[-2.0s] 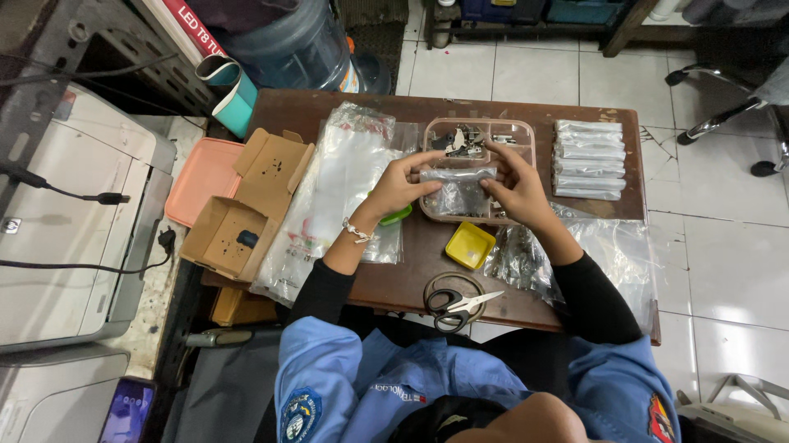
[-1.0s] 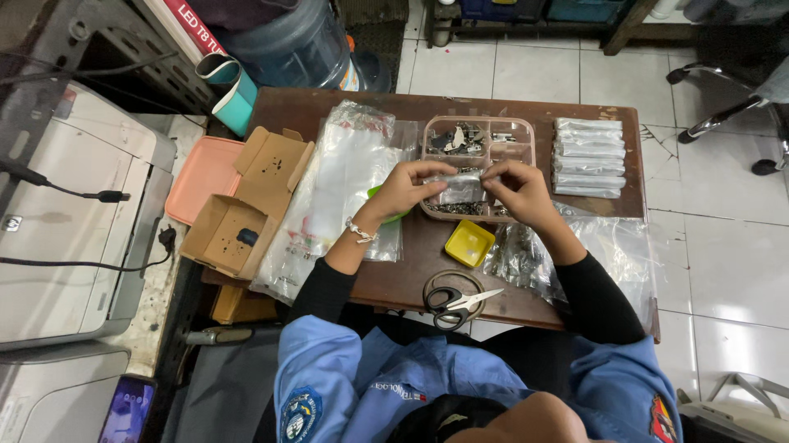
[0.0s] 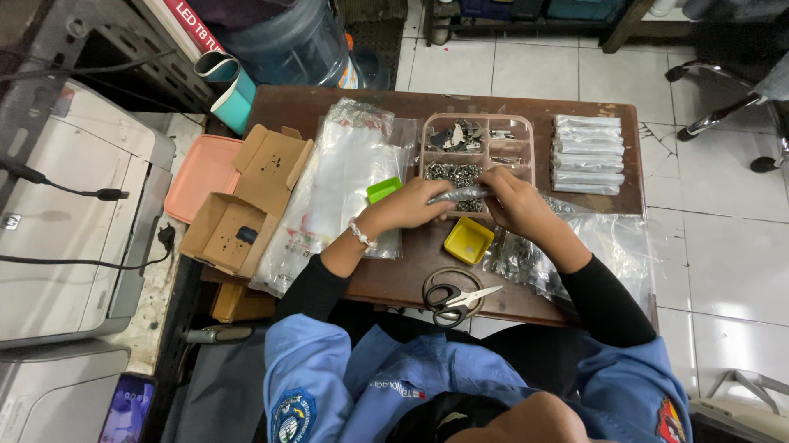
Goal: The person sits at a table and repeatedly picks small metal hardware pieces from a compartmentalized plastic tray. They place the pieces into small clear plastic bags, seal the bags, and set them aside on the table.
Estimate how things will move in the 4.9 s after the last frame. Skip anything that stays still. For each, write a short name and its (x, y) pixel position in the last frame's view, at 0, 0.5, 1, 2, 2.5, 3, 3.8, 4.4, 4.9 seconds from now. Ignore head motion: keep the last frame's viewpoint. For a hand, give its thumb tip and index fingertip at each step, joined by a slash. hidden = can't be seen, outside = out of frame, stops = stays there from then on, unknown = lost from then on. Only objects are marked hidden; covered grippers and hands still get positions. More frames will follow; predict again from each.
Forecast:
clear plastic bag of metal hardware: (460, 193) (459, 196) (468, 182) (476, 170) (458, 164) (470, 175) (471, 185) (462, 185) (485, 222)
left hand: (450, 208)/(450, 205) (449, 209)/(443, 196) (460, 188)/(465, 177) (462, 168)/(472, 161) (435, 164)/(444, 159) (450, 172)/(458, 167) (465, 189)/(477, 183) (465, 192)/(460, 180) (485, 231)/(489, 212)
right hand: (486, 197)/(477, 180) (479, 196)/(485, 198) (476, 189)/(473, 176) (491, 166)/(484, 164) (549, 192)/(550, 199) (546, 207)/(547, 205) (488, 187)/(484, 189) (476, 190)/(474, 184) (497, 235)/(492, 219)

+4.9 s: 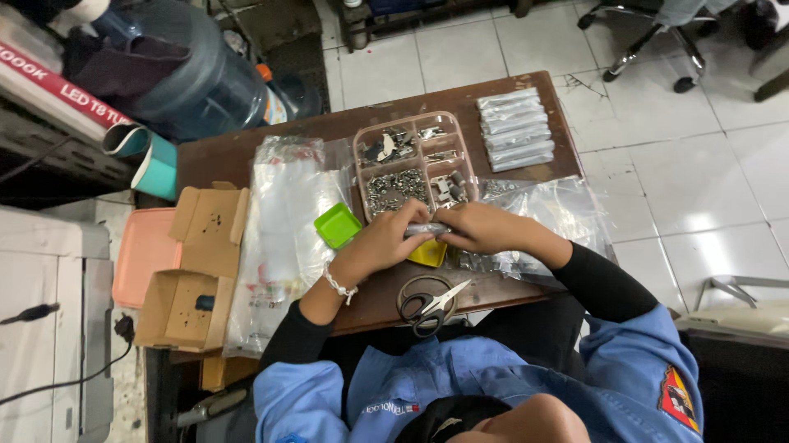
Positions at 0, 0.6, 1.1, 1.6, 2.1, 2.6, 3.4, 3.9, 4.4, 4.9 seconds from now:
clear plastic bag of metal hardware: (427, 229) (520, 139) (519, 126) hidden hidden hidden hidden hidden hidden hidden
clear plastic bag of metal hardware: hidden hidden hidden (551, 223) (510, 174) (405, 169) (386, 165) (399, 167) (390, 162) (405, 224)
left hand: (429, 238)/(426, 219) (494, 164)/(507, 146) (503, 145)/(505, 130) (522, 191)/(525, 171) (492, 158)/(492, 158) (426, 189)/(430, 189) (390, 177)/(401, 187) (388, 181)/(393, 175) (390, 191)/(396, 178) (383, 207)/(395, 197)
right hand: (442, 238)/(434, 223) (536, 144)/(536, 128) (538, 128)/(538, 118) (572, 191)/(577, 187) (588, 194)/(552, 128) (437, 172)/(432, 169) (429, 174)/(423, 172) (421, 173)/(420, 168) (431, 171)/(427, 169) (424, 204)/(427, 201)

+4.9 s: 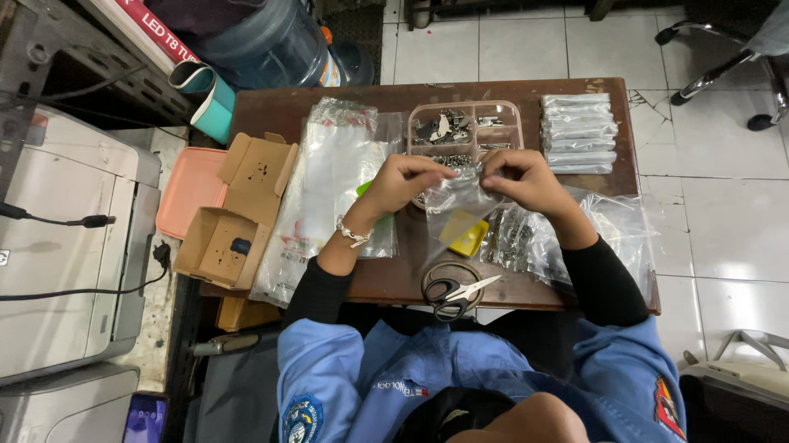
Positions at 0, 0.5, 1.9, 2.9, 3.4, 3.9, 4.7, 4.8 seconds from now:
clear plastic bag of metal hardware: (459, 203) (465, 196) (465, 188) (459, 197) (462, 192) (459, 197) stops
left hand: (442, 182)/(455, 173) (447, 183)/(442, 163) (441, 175)/(442, 159) (433, 184)/(433, 160) (432, 184)/(438, 165) (435, 182)/(440, 171) (427, 175)/(436, 165) (428, 175)/(435, 165)
right hand: (481, 187)/(484, 185) (488, 171)/(484, 146) (485, 178)/(481, 156) (478, 181)/(476, 156) (485, 179)/(485, 164) (484, 184)/(484, 177) (491, 173)/(478, 165) (482, 172)/(472, 164)

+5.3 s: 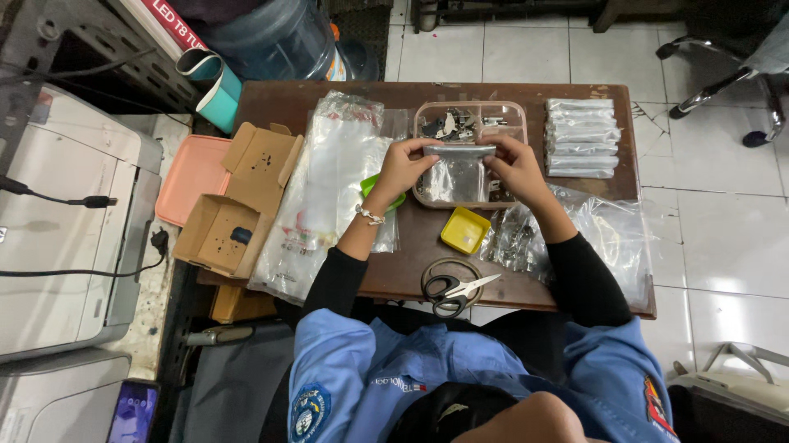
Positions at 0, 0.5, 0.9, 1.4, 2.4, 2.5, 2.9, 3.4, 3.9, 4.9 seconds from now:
left hand: (436, 160)/(438, 144) (434, 159)/(444, 147) (439, 167)/(443, 153) (440, 170)/(452, 165) (453, 188)/(459, 175) (454, 185)/(460, 171) (456, 187)/(461, 171) (447, 170)/(454, 170) (442, 168)/(451, 167) (441, 172)/(442, 156)
right hand: (487, 160)/(481, 140) (482, 162)/(480, 153) (484, 168)/(485, 152) (494, 169)/(491, 163) (486, 179)/(475, 179) (482, 185)/(478, 176) (486, 173)/(475, 169) (483, 180)/(469, 168) (496, 122)/(501, 129) (451, 167)/(447, 161)

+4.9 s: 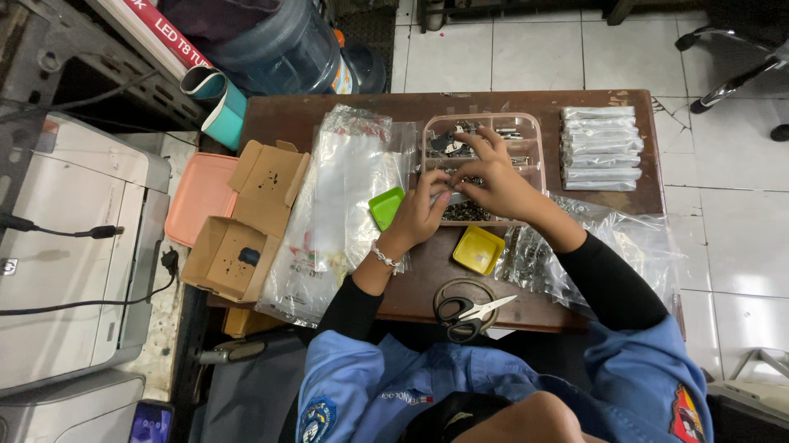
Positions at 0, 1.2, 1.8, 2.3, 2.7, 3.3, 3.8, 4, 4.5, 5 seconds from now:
clear plastic bag of metal hardware: (451, 188) (602, 122) (615, 135) (615, 135) (615, 135) (615, 135) (615, 135) (615, 135) (615, 135) hidden
clear plastic bag of metal hardware: hidden hidden (604, 249) (620, 230) (491, 155) (472, 123) (486, 127) (479, 129) (502, 132) (507, 157)
left hand: (447, 194)/(448, 178) (451, 205)/(448, 193) (455, 201)/(459, 199) (471, 196)/(468, 171) (507, 186)/(514, 185) (475, 159)/(473, 153) (450, 152)/(447, 147) (440, 148)/(444, 143) (452, 158)/(452, 156) (461, 171)/(462, 168)
right hand: (458, 189)/(453, 183) (614, 137)/(609, 127) (629, 245)/(635, 226) (642, 195)/(635, 197) outside (500, 176)/(504, 154) (489, 132)/(488, 143) (469, 153)/(468, 148) (532, 135)/(551, 76) (559, 123)/(559, 130)

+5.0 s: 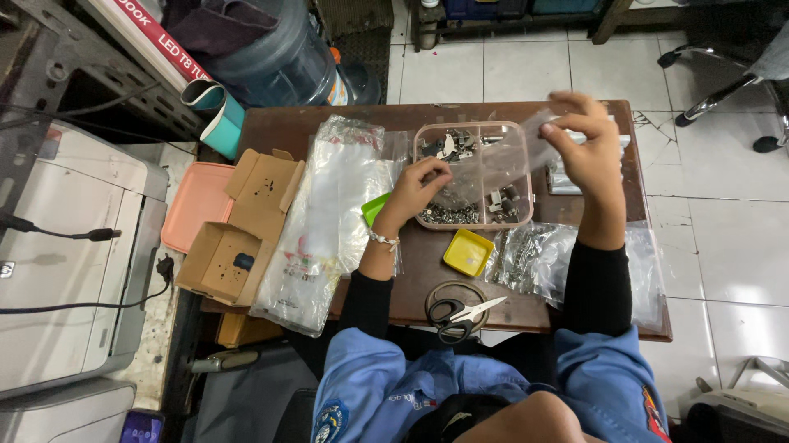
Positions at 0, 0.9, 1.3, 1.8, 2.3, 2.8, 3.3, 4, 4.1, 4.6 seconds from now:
clear plastic bag of metal hardware: (493, 162) (489, 163) (483, 164) (454, 114) (457, 105) (466, 126) (456, 114) (473, 199) (464, 207) (468, 214)
left hand: (451, 177)/(451, 174) (441, 186)/(443, 185) (455, 197)/(458, 165) (460, 188)/(463, 165) (459, 176)/(464, 169) (477, 189)/(478, 186) (437, 167)/(454, 167) (393, 160)/(467, 161) (395, 158)/(467, 162) (389, 159)/(458, 169)
right hand: (541, 128)/(541, 135) (537, 135)/(544, 105) (495, 122)/(480, 111) (468, 52)/(444, 37) (473, 30)/(454, 18) (465, 52)/(438, 40) (474, 65)/(469, 72) (530, 171)/(510, 164) (516, 120)/(498, 145) (458, 168)/(458, 173)

